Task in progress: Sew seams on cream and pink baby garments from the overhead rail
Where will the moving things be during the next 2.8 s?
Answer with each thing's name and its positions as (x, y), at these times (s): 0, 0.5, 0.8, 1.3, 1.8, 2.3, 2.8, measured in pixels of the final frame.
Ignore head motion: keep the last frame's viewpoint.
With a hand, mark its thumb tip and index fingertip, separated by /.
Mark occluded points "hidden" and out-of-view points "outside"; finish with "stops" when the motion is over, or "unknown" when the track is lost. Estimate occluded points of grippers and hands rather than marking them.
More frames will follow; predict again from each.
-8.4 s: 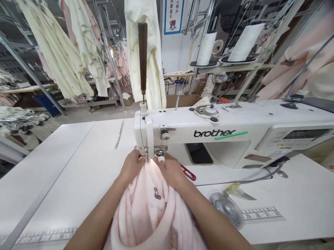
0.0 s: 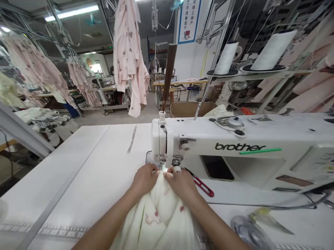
cream baby garment with red print: (159, 217) (162, 211) (162, 204) (162, 210) (164, 215) (163, 219) (165, 216)
left hand: (156, 172)/(158, 172) (156, 169)/(158, 170) (156, 169)/(158, 169) (156, 166)/(158, 166) (156, 165)/(158, 164) stops
right hand: (168, 173)/(168, 175) (171, 171)/(169, 174) (172, 170)/(169, 173) (173, 170)/(168, 173) (171, 167)/(168, 171) (168, 165)/(167, 167) (174, 163)/(169, 165)

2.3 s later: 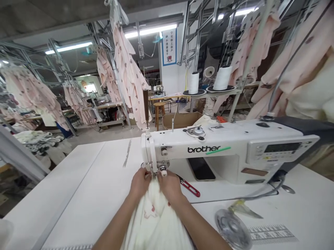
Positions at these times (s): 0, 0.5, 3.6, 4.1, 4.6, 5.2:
left hand: (149, 175)/(150, 174) (149, 175)/(150, 173) outside unknown

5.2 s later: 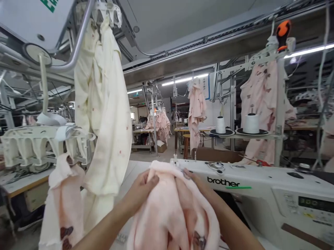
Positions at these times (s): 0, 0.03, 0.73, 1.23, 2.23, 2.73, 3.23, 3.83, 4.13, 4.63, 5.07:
pink baby garment with bow print: (172, 208) (170, 208) outside outside (174, 242) (177, 245) (178, 247) (179, 237) (179, 240) (177, 235) (179, 244)
left hand: (158, 173)/(160, 172) (157, 170)/(160, 171) (166, 232)/(167, 242) (174, 236)/(179, 244) (173, 212)/(174, 215) (177, 203)/(176, 209) (177, 201)/(178, 205) (175, 201)/(177, 203) stops
right hand: (180, 173)/(175, 175) (180, 173)/(177, 173) (183, 246)/outside (182, 231)/(183, 236) (179, 216)/(175, 222) (184, 207)/(186, 212) (186, 205)/(185, 209) (189, 208)/(187, 211) stops

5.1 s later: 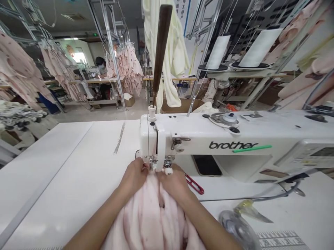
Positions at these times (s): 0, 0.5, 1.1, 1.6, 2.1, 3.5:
pink baby garment with bow print: (152, 217) (151, 222) (155, 231) (152, 231) (154, 225) (155, 219)
left hand: (145, 168)/(148, 168) (145, 167)/(148, 169) (144, 166)/(148, 166) (144, 165)/(147, 163) (145, 164)/(149, 161) (144, 167)/(146, 168)
right hand: (162, 170)/(160, 173) (161, 169)/(160, 172) (162, 166)/(160, 169) (159, 163)/(160, 166) (161, 164)/(160, 167) (164, 164)/(161, 166)

